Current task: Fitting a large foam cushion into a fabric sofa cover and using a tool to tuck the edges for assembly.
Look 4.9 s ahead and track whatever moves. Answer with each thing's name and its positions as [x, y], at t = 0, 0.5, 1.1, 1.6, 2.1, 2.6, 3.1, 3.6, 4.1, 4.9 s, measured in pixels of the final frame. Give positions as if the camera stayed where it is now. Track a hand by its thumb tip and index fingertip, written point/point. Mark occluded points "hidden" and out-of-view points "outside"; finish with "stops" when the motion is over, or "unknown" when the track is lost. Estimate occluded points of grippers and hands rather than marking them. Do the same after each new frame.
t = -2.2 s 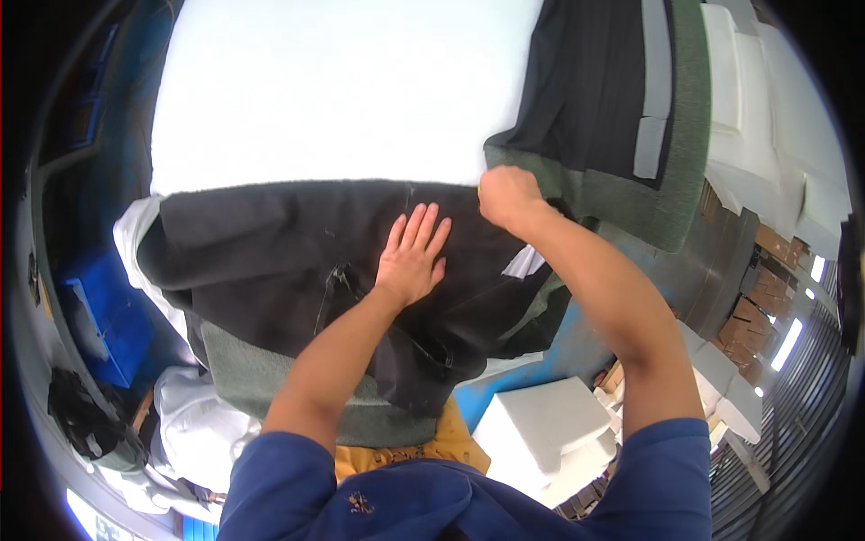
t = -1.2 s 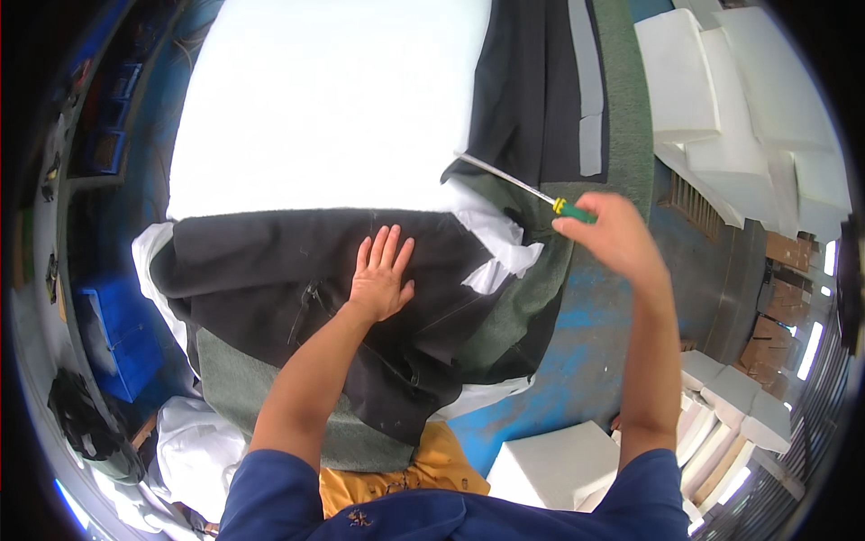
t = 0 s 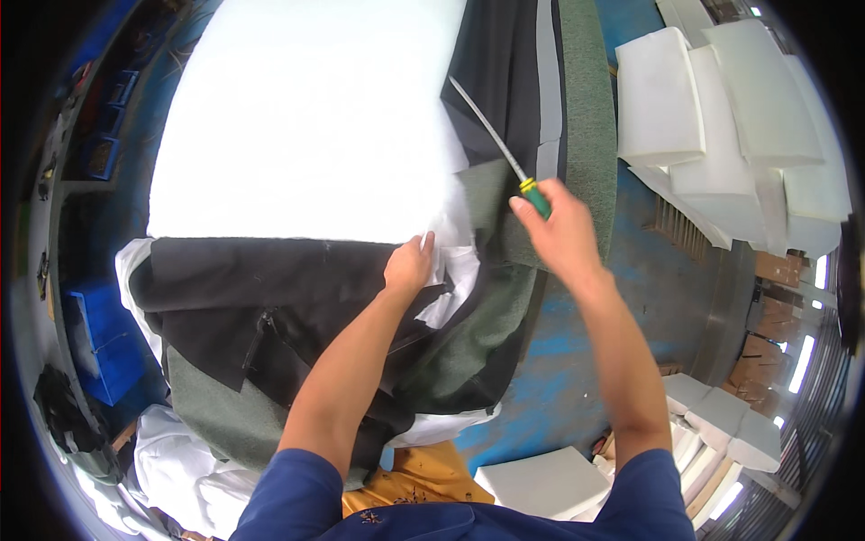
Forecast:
green and yellow screwdriver: [511, 160] [504, 281] [488, 269] hidden hidden hidden [557, 190] [484, 244] [490, 247] [471, 189]
green sofa cover with black lining: [318, 345] [318, 345] [318, 345] [318, 345] [318, 345] [318, 345] [336, 332] [327, 340] stops
thin white plastic sheet: [453, 270] [439, 291] [440, 280] [425, 250] [443, 309] [453, 295] [464, 282] [474, 268] [488, 285] [476, 255]
left hand: [435, 241]/[427, 244] [429, 249]/[421, 260] [437, 252]/[427, 259] [424, 308]/[423, 270] [435, 310]/[432, 268] [424, 310]/[427, 266] [509, 255]/[498, 245] [470, 293]/[455, 289] [491, 338]/[501, 326] [471, 260]/[465, 258]
right hand: [521, 208]/[534, 201] [528, 305]/[525, 281] [507, 282]/[507, 269] [457, 248]/[459, 247] [459, 259]/[464, 257] [458, 248]/[461, 246] [545, 244]/[548, 245] [495, 274]/[509, 268] [481, 289]/[497, 289] [485, 221]/[491, 200]

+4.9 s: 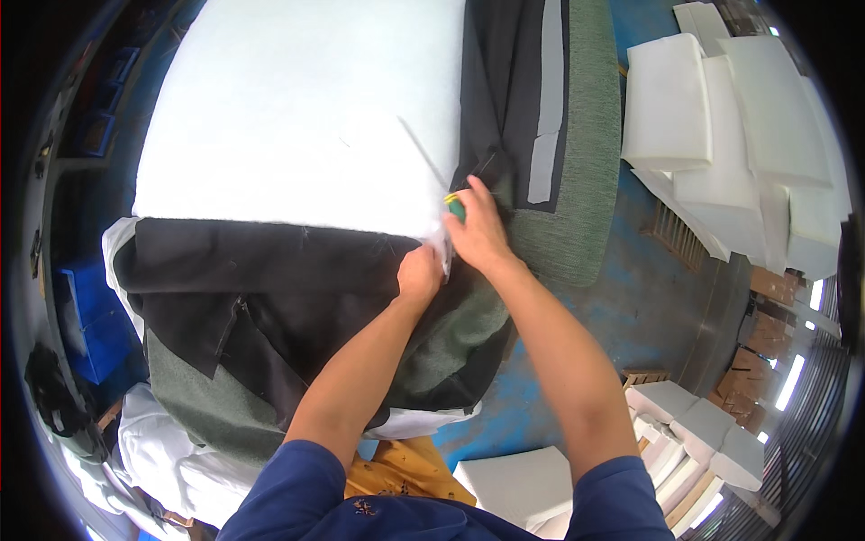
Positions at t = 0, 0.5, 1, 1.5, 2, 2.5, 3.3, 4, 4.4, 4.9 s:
green and yellow screwdriver: [435, 176] [486, 282] [447, 253] [464, 321] [475, 369] [485, 410] [463, 496] [396, 409] [345, 368] [325, 387]
green sofa cover with black lining: [297, 327] [297, 327] [297, 327] [297, 327] [297, 327] [300, 325] [270, 217] [293, 213] [293, 213] [307, 186]
thin white plastic sheet: [439, 246] [433, 242] [430, 252] [423, 235] hidden hidden hidden hidden hidden hidden
left hand: [437, 251]/[431, 249] [423, 250]/[424, 250] [432, 270]/[419, 251] [419, 315]/[425, 281] [413, 315]/[428, 272] [325, 423]/[302, 387] unknown
right hand: [448, 211]/[456, 188] [513, 303]/[513, 278] [470, 271]/[470, 263] [439, 246]/[445, 247] [442, 258]/[456, 256] [476, 441]/[486, 440] [440, 489]/[437, 492] [377, 409]/[378, 410] [342, 363]/[356, 363] [137, 298]/[149, 289]

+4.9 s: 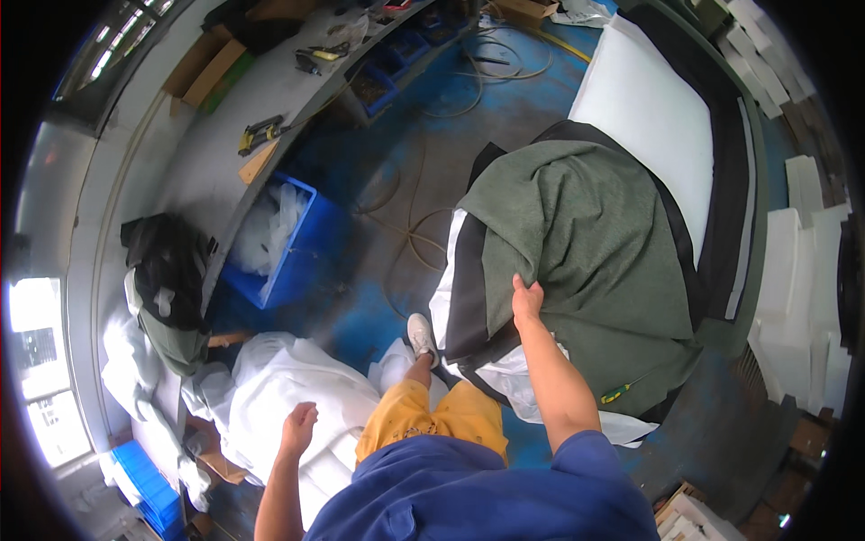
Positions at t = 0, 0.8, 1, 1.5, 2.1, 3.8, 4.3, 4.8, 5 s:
green sofa cover with black lining: [581, 264] [581, 265] [579, 271] [607, 171] [662, 118] [667, 103] [668, 103] [648, 108] [653, 120]
left hand: [315, 410]/[315, 405] [441, 210]/[430, 240] [481, 208]/[471, 231] outside [709, 20]/[697, 14] [639, 18]/[648, 35] [627, 23]/[626, 27] [599, 22]/[606, 35] [584, 23]/[586, 32]
right hand: [519, 274]/[520, 274] [553, 240]/[543, 249] [545, 230]/[536, 252] [550, 65]/[536, 79] [648, 32]/[656, 47] [719, 88]/[717, 101] [710, 74]/[696, 91] [703, 104]/[697, 123] [722, 136]/[715, 135]

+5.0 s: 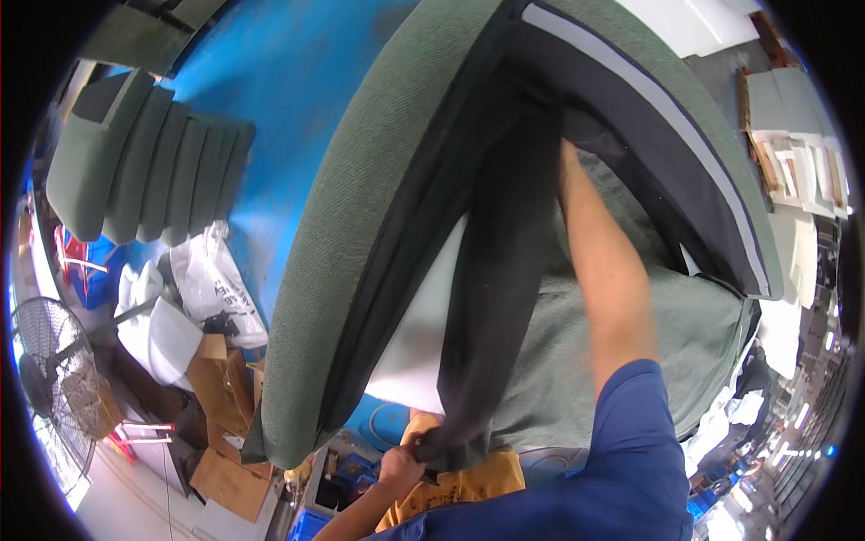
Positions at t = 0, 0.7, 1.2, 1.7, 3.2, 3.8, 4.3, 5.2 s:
green and yellow screwdriver: [715, 332] [715, 332] [715, 332] [715, 332] [715, 332] [715, 332] [715, 381] [733, 421]
green sofa cover with black lining: [588, 345] [515, 306] [592, 327] [632, 358] [675, 347] [676, 335] [666, 325] [725, 366]
left hand: [420, 461]/[418, 439] [308, 414]/[301, 408] [314, 383]/[288, 365] [467, 440]/[461, 430] [652, 355]/[654, 336] [676, 359]/[677, 340] [693, 311]/[689, 292] [733, 367]/[730, 364]
right hand: [550, 111]/[526, 115] [417, 135]/[426, 118] [505, 459]/[510, 453] [537, 497]/[531, 493] [673, 395]/[679, 384] [705, 344]/[717, 336] [701, 382]/[700, 382] [726, 414]/[725, 408]

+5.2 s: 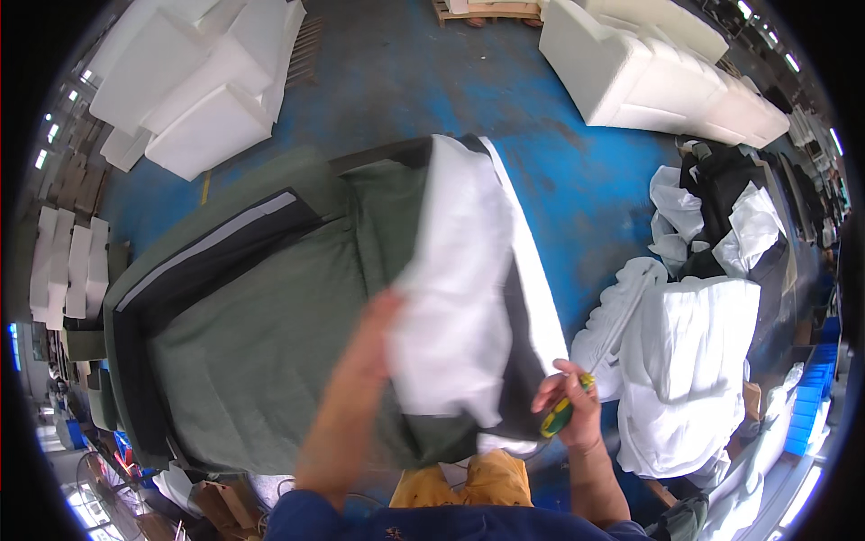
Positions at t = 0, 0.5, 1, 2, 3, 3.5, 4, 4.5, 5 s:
green and yellow screwdriver: [570, 398] [503, 442] [526, 450] [533, 470] [704, 429] [673, 303] [635, 150] [523, 75] [385, 82]
green sofa cover with black lining: [345, 325] [297, 312] [297, 313] [285, 319] stops
left hand: [369, 308]/[384, 299] [146, 367]/[150, 361] [292, 407]/[267, 416] [382, 390]/[384, 368] [547, 359]/[536, 355] [499, 406]/[500, 413] [539, 199]/[530, 209] [512, 131]/[516, 140] [474, 103]/[477, 107]
right hand: [561, 378]/[545, 365] [494, 459]/[492, 455] [514, 462]/[514, 458] [520, 477]/[520, 478] [687, 431]/[683, 435] [666, 321]/[665, 324] [637, 173]/[635, 177] [552, 73]/[553, 78] [395, 84]/[405, 79]

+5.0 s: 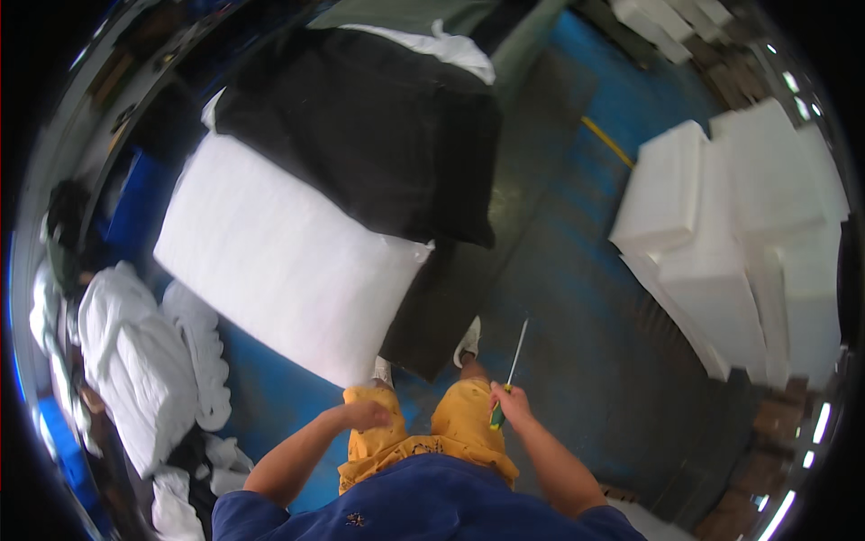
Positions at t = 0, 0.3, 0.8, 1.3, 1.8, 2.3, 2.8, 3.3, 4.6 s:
green and yellow screwdriver: [510, 379] [477, 288] [444, 272] stops
green sofa cover with black lining: [372, 128] [372, 128] [392, 132] [388, 124] [388, 116] [394, 113] [393, 111] [387, 116] [362, 124]
thin white plastic sheet: [416, 252] [416, 252] [436, 246] [420, 264] [413, 262] [413, 262] [438, 239] [459, 220] [454, 222]
left hand: [388, 422]/[387, 422] [412, 269]/[401, 245] [431, 265]/[440, 257] [425, 281]/[419, 275] [402, 214]/[394, 195] [412, 209]/[409, 203] [413, 229]/[409, 220] [424, 239]/[411, 211] [415, 260]/[398, 241]
right hand: [494, 384]/[493, 398] [469, 287]/[472, 299] [437, 211]/[449, 202] [426, 204]/[452, 178] [444, 189]/[452, 187] [431, 231]/[450, 218] [465, 213]/[459, 210] [461, 182]/[458, 176] [461, 194]/[456, 191]

